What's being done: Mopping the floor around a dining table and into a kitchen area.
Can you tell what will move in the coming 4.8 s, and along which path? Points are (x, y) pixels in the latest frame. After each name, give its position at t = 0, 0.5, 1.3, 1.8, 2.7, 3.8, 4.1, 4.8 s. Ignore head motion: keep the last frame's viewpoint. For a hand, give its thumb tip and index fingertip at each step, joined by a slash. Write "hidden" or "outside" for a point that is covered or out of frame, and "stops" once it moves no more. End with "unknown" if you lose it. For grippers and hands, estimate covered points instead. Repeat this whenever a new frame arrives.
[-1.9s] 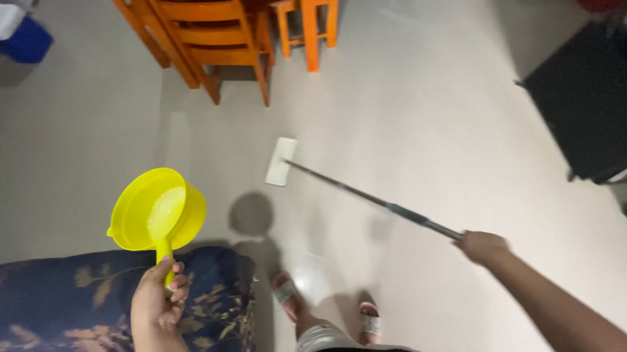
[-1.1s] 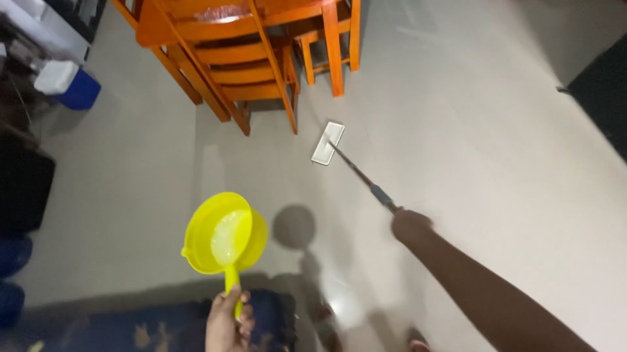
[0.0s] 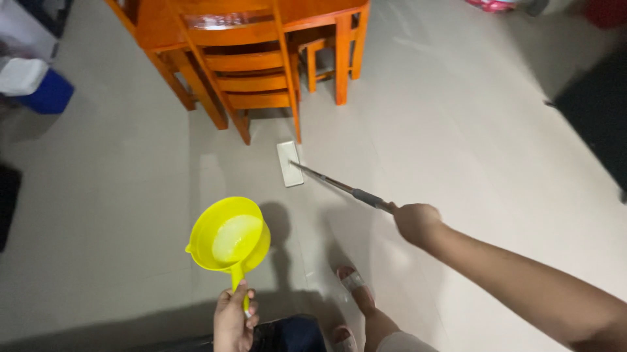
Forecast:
yellow plastic water dipper: (229, 237) (228, 184) (228, 224) (234, 240) outside (298, 348) outside (361, 346)
flat mop with white head and metal handle: (345, 188) (299, 140) (324, 202) (376, 244) (543, 320) (442, 331) (388, 348) outside
left hand: (242, 282)/(241, 290) (241, 230)/(243, 236) (239, 276)/(239, 280) (239, 300)/(239, 303) outside outside outside outside
right hand: (413, 225)/(392, 200) (316, 160)/(322, 166) (365, 246)/(364, 232) (451, 295)/(452, 281) outside outside/(510, 334) outside outside

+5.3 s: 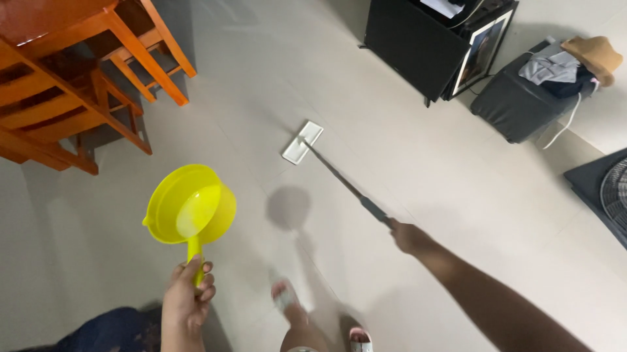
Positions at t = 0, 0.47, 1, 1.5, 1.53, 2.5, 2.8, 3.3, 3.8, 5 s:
yellow plastic water dipper: (190, 206) (188, 117) (190, 52) outside outside outside outside outside outside outside
flat mop with white head and metal handle: (353, 189) (330, 143) (305, 92) (285, 37) (285, 35) outside outside outside outside outside
left hand: (195, 257)/(196, 261) (190, 163)/(190, 168) (190, 89)/(193, 94) (205, 27)/(207, 33) (204, 24)/(207, 30) outside outside outside outside outside
right hand: (392, 230)/(391, 220) (357, 176)/(361, 173) (329, 118)/(329, 121) (301, 59)/(304, 67) (300, 56)/(303, 65) outside outside outside outside outside

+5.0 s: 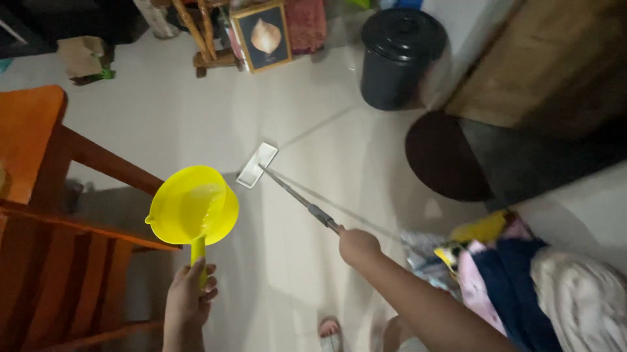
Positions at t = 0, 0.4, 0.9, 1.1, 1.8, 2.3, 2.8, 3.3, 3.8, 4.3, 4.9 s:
yellow plastic water dipper: (193, 207) (199, 147) (158, 118) (138, 103) (158, 60) (166, 66) (134, 62) (121, 45) (94, 55) (92, 61) (89, 54)
flat mop with white head and metal handle: (305, 201) (289, 130) (255, 92) (240, 91) (225, 59) (214, 54) (166, 64) (179, 49) (163, 58) (145, 54) (165, 59)
left hand: (201, 260)/(203, 264) (209, 202)/(215, 208) (178, 175)/(185, 181) (162, 160)/(168, 166) (200, 125)/(206, 131) (212, 122)/(217, 127) (184, 114)/(190, 120) (162, 87)/(165, 96) (130, 88)/(129, 98) (130, 91)/(124, 103) (125, 84)/(118, 93)
right hand: (348, 236)/(345, 228) (333, 145)/(329, 143) (293, 95)/(298, 102) (276, 89)/(280, 93) (269, 50)/(264, 52) (258, 36)/(249, 39) (206, 56)/(207, 55) (223, 45)/(227, 45) (185, 68)/(194, 68) (162, 68)/(167, 68) (196, 70)/(201, 70)

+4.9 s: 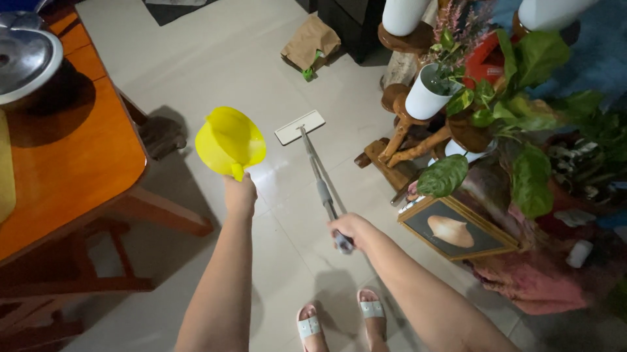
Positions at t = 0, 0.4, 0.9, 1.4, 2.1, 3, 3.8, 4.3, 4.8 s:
yellow plastic water dipper: (230, 143) (198, 145) (103, 150) (79, 129) stops
flat mop with white head and metal handle: (319, 181) (328, 185) (317, 181) (307, 176) (359, 220) (325, 217) (233, 93) (227, 30) (262, 25)
left hand: (247, 173)/(233, 172) (205, 165)/(215, 178) (119, 173)/(135, 175) (74, 184)/(105, 185) (397, 262)/(371, 225) (352, 233)/(346, 226) (245, 148)/(236, 140) (256, 162)/(255, 153) (258, 183)/(253, 179)
right hand: (329, 225)/(333, 232) (350, 235)/(354, 237) (341, 229)/(343, 232) (323, 224)/(325, 227) (388, 260)/(386, 260) (359, 276)/(374, 281) (261, 95)/(272, 112) (245, 39)/(255, 52) (289, 19)/(295, 37)

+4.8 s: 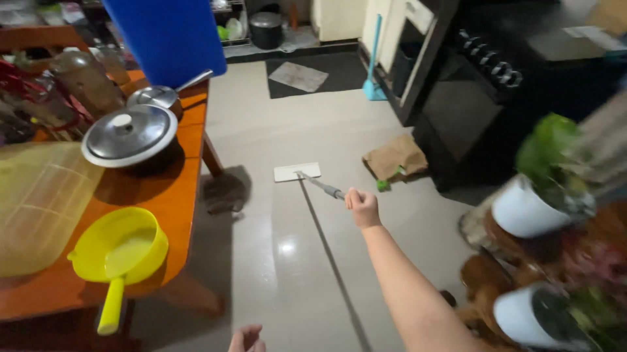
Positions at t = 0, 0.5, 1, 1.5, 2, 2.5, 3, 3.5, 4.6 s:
flat mop with white head and metal handle: (324, 187) (373, 335) outside (345, 261) (342, 171) (355, 221) outside (283, 259) outside
left hand: (261, 342)/(258, 332) outside outside (321, 337)/(309, 327) (299, 312)/(287, 311) (274, 340)/(265, 333) outside outside outside
right hand: (352, 189)/(353, 207) outside outside (352, 303)/(361, 310) (357, 175)/(360, 172) (389, 269)/(397, 269) outside (350, 278)/(355, 274) outside

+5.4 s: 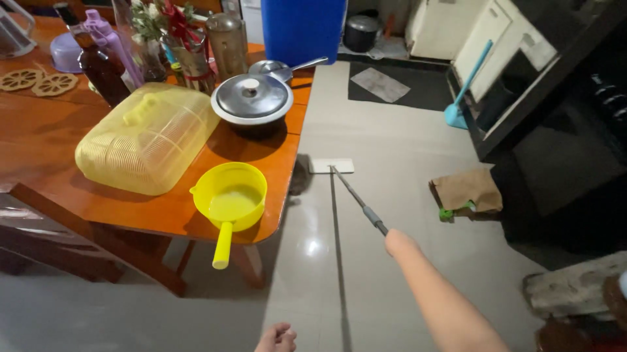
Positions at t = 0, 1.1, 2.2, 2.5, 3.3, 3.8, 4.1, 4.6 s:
flat mop with white head and metal handle: (361, 202) outside (329, 309) outside outside outside outside outside
left hand: (287, 330)/(286, 329) outside outside outside outside outside outside outside
right hand: (392, 245)/(393, 244) outside outside outside outside outside unknown

